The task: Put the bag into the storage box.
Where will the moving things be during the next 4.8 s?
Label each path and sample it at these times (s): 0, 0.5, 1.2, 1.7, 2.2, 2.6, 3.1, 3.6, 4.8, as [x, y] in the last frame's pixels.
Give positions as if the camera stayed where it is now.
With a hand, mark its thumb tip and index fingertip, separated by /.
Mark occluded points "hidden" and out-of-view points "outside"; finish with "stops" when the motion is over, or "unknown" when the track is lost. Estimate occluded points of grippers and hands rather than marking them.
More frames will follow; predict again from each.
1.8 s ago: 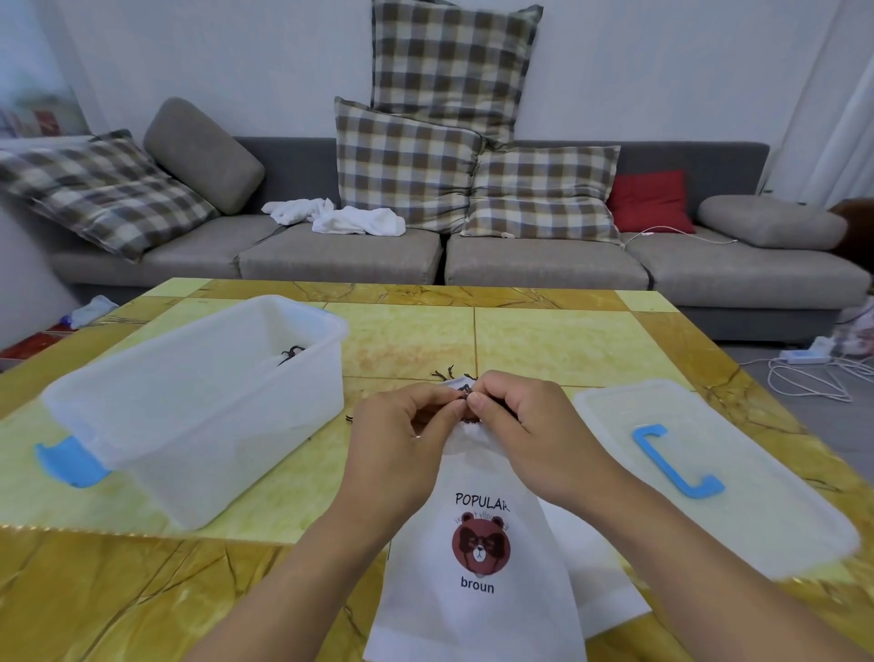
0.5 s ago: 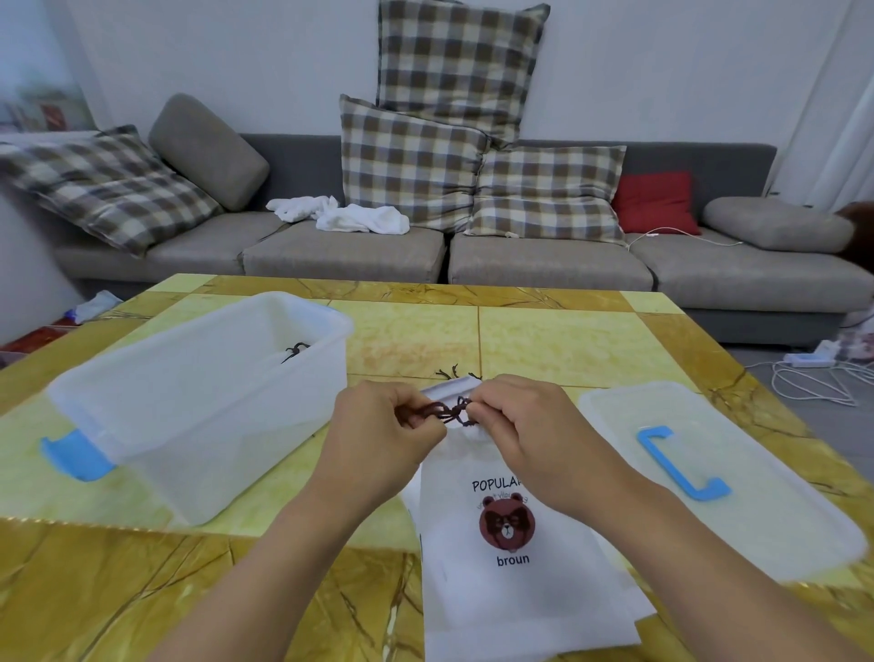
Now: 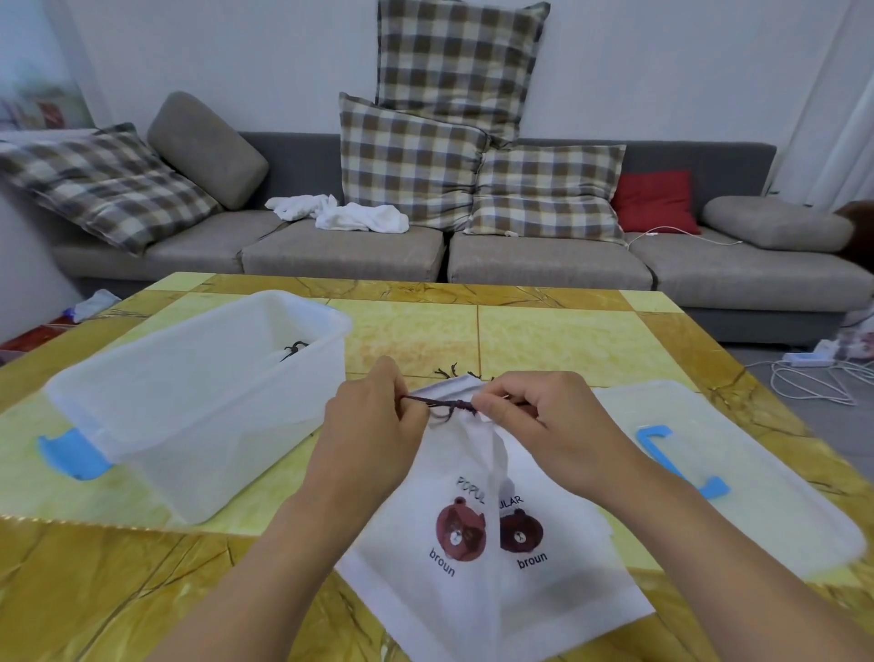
white drawstring bag with bear print: [448, 532] [430, 524] [293, 195] [226, 394] [222, 376] stops
white drawstring bag with bear print: [530, 535] [530, 535] [530, 535] [530, 535] [530, 535] [512, 566] [435, 531] [419, 547] [421, 455]
left hand: [405, 398]/[399, 407] [401, 404]/[405, 413] [213, 414]/[200, 439] [211, 445]/[177, 397] [235, 410]/[224, 372] [417, 419]/[402, 384] [397, 402]/[385, 431] [338, 385]/[319, 413] [229, 355]/[227, 355]
right hand: [477, 397]/[481, 421] [464, 433]/[487, 403] [367, 206]/[350, 208] [250, 395]/[262, 353] [387, 386]/[393, 383] [476, 450]/[481, 448] [532, 414]/[544, 442] [542, 396]/[564, 417] [631, 342]/[631, 354]

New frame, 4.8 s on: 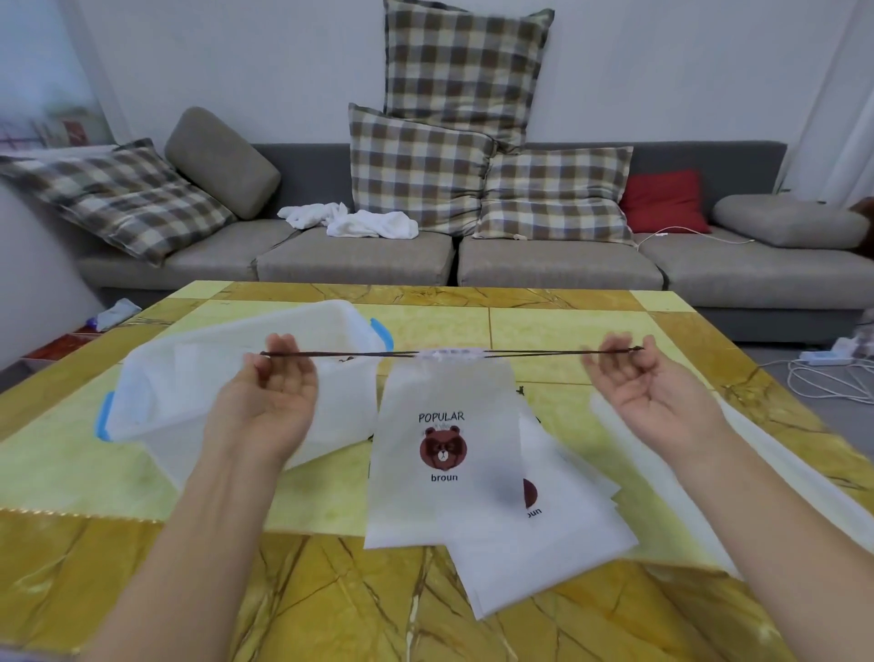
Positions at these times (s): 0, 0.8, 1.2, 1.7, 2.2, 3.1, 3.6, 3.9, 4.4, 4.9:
white drawstring bag with bear print: [442, 449] [423, 492] [422, 493] [434, 477] [437, 487] [430, 500] [422, 501] [402, 516] [469, 543] [469, 543]
left hand: [258, 357]/[258, 356] [484, 428]/[479, 385] [463, 392]/[483, 396] [468, 404]/[471, 389] [479, 407]/[493, 396] [415, 387]/[410, 368] [451, 429]/[436, 455] [471, 411]/[475, 441] [449, 402]/[468, 422] [461, 401]/[480, 421]
right hand: [643, 339]/[643, 350] [480, 380]/[453, 364] [476, 398]/[465, 351] [463, 444]/[473, 449] [479, 376]/[489, 414] [514, 375]/[509, 385] [483, 454]/[495, 461] [471, 421]/[484, 442] [467, 410]/[469, 411] [475, 390]/[471, 399]

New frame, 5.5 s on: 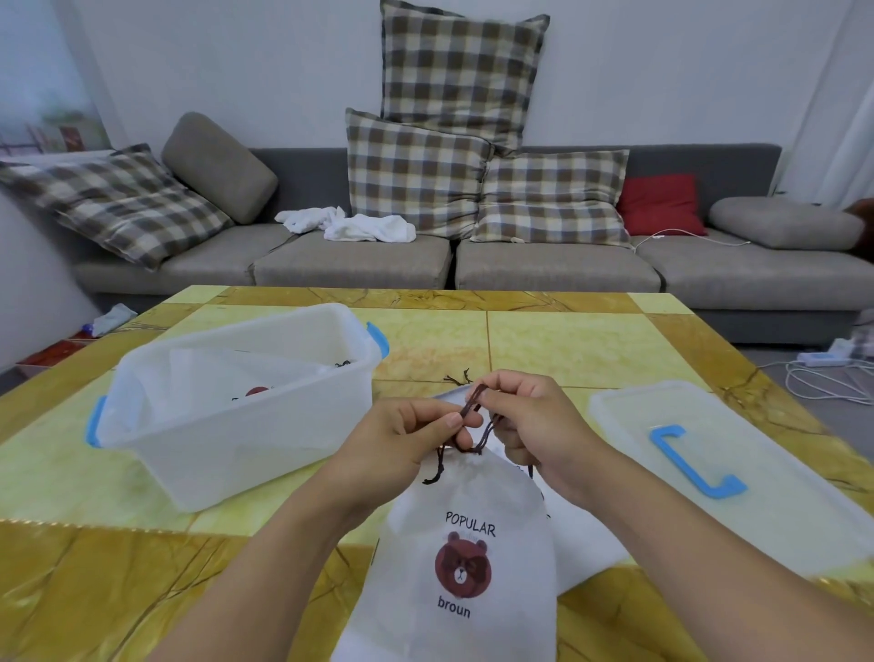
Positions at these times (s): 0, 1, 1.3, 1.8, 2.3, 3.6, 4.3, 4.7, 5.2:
white drawstring bag with bear print: [463, 564] [479, 558] [482, 551] [500, 554] [499, 559] [457, 566] [476, 540] [464, 558] [480, 548]
left hand: [456, 413]/[479, 423] [467, 415]/[473, 440] [446, 402]/[462, 422] [439, 402]/[458, 417] [449, 411]/[470, 421] [457, 400]/[464, 416] [462, 391]/[476, 394] [463, 401]/[478, 404] [465, 404]/[467, 416]
right hand: [480, 395]/[470, 402] [467, 397]/[453, 397] [479, 397]/[468, 398] [461, 402]/[453, 415] [462, 403]/[450, 411] [468, 419]/[452, 412] [481, 404]/[475, 357] [491, 410]/[471, 393] [495, 384]/[486, 391]

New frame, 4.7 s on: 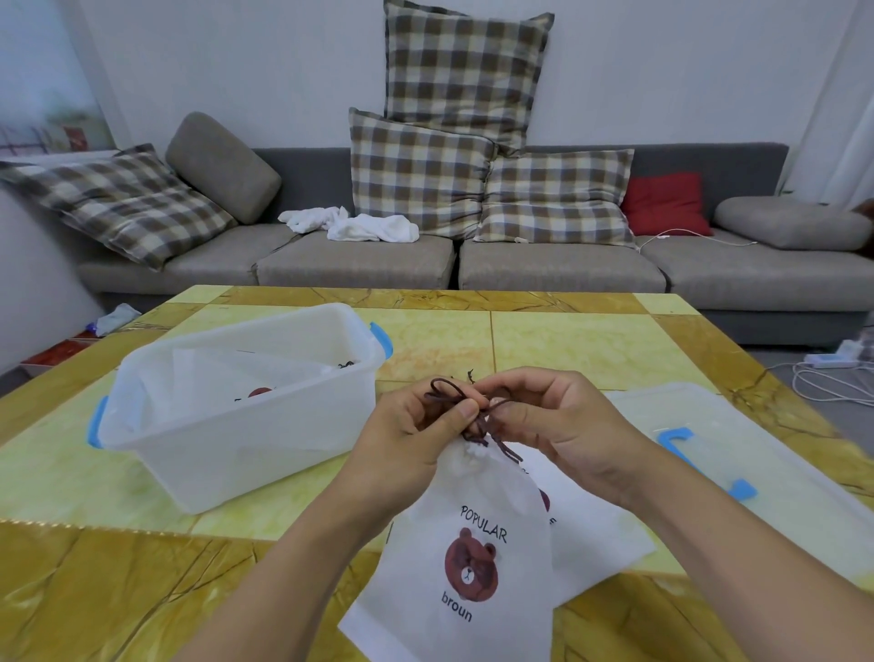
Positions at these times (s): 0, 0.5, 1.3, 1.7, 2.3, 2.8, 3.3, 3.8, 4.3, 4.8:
white drawstring bag with bear print: [470, 564] [486, 554] [446, 565] [458, 571] [416, 571] [456, 563] [481, 583] [477, 574] [451, 549] [467, 559]
left hand: [469, 404]/[484, 406] [471, 406]/[473, 419] [471, 405]/[469, 410] [475, 402]/[477, 394] [467, 401]/[471, 389] [463, 411]/[472, 396] [468, 431]/[476, 430] [461, 416]/[466, 415] [466, 414]/[469, 407] [474, 406]/[475, 393]
right hand: [497, 412]/[477, 395] [501, 386]/[492, 393] [472, 431]/[472, 433] [466, 424]/[470, 434] [475, 416]/[477, 410] [473, 428]/[457, 414] [489, 440]/[485, 427] [475, 428]/[476, 418] [473, 431]/[485, 424] [469, 420]/[477, 428]

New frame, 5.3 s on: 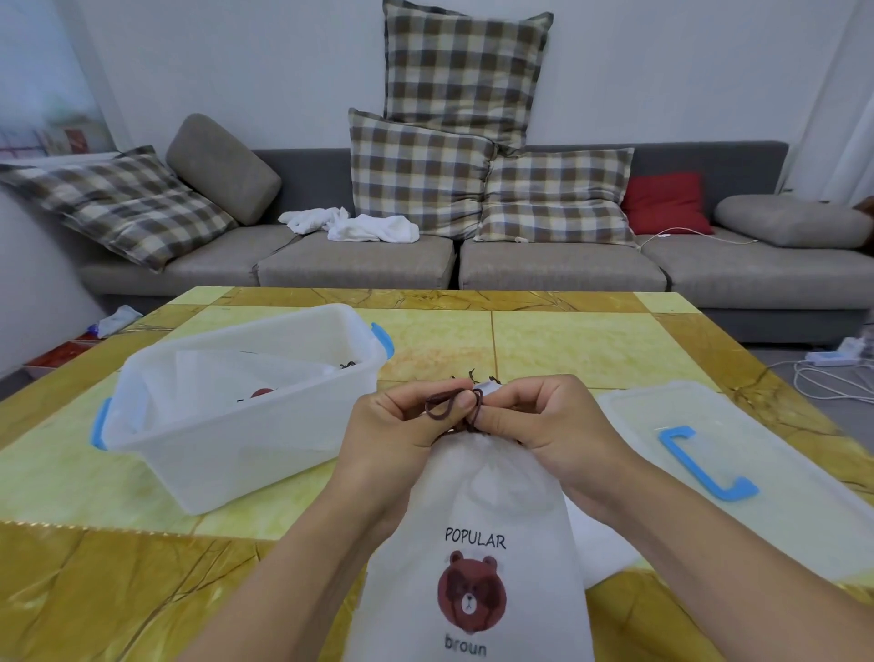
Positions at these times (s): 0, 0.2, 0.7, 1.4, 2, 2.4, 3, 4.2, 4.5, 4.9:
white drawstring bag with bear print: [471, 584] [456, 580] [453, 600] [465, 592] [544, 576] [566, 566] [460, 555] [461, 577] [489, 565] [483, 576]
left hand: [474, 400]/[476, 386] [473, 402]/[477, 385] [476, 404]/[480, 386] [480, 394]/[481, 379] [474, 402]/[477, 383] [474, 406]/[483, 388] [477, 417]/[483, 401] [480, 409]/[485, 414] [480, 412]/[486, 417] [488, 427]/[489, 413]
right hand: [470, 417]/[470, 417] [470, 410]/[475, 417] [469, 423]/[460, 422] [490, 412]/[473, 414] [499, 367]/[511, 395] [514, 349]/[503, 389] [481, 436]/[478, 429] [478, 396]/[497, 425] [487, 395]/[501, 422] [484, 405]/[490, 430]

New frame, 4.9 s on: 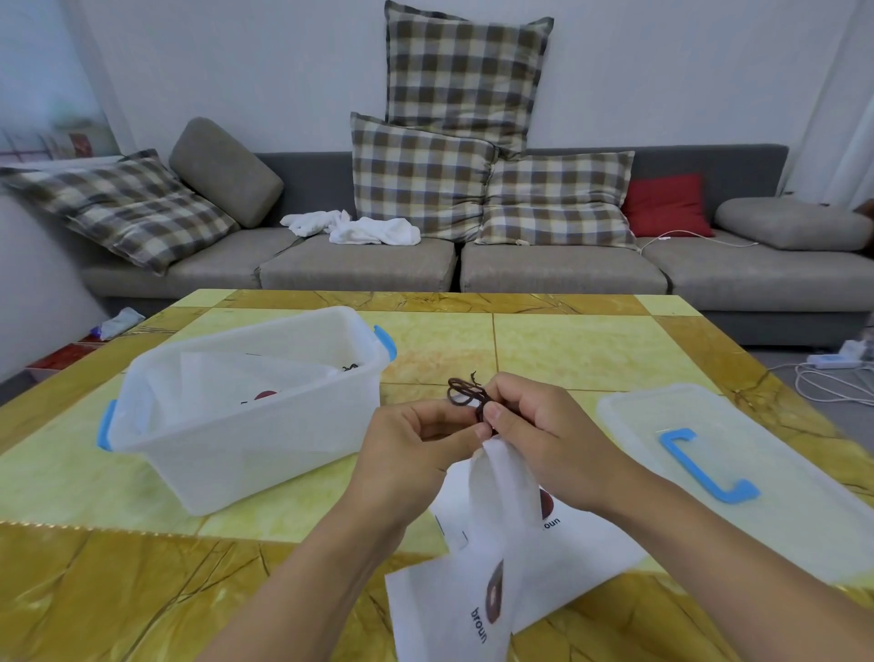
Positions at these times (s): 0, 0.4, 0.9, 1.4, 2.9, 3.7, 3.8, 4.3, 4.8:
white drawstring bag with bear print: [486, 576] [438, 526] [466, 572] [446, 569] [496, 571] [505, 560] [494, 551] [447, 563] [489, 574]
left hand: [491, 428]/[492, 415] [467, 411]/[467, 389] [458, 411]/[459, 398] [450, 415]/[458, 418] [459, 400]/[482, 420] [484, 392]/[511, 421] [475, 400]/[489, 417] [444, 424]/[448, 426] [462, 413]/[470, 386]
right hand: [487, 407]/[492, 432] [481, 403]/[494, 430] [485, 395]/[496, 430] [479, 402]/[486, 432] [476, 404]/[493, 437] [478, 397]/[481, 430] [486, 389]/[489, 421] [484, 394]/[503, 427] [488, 382]/[499, 418]

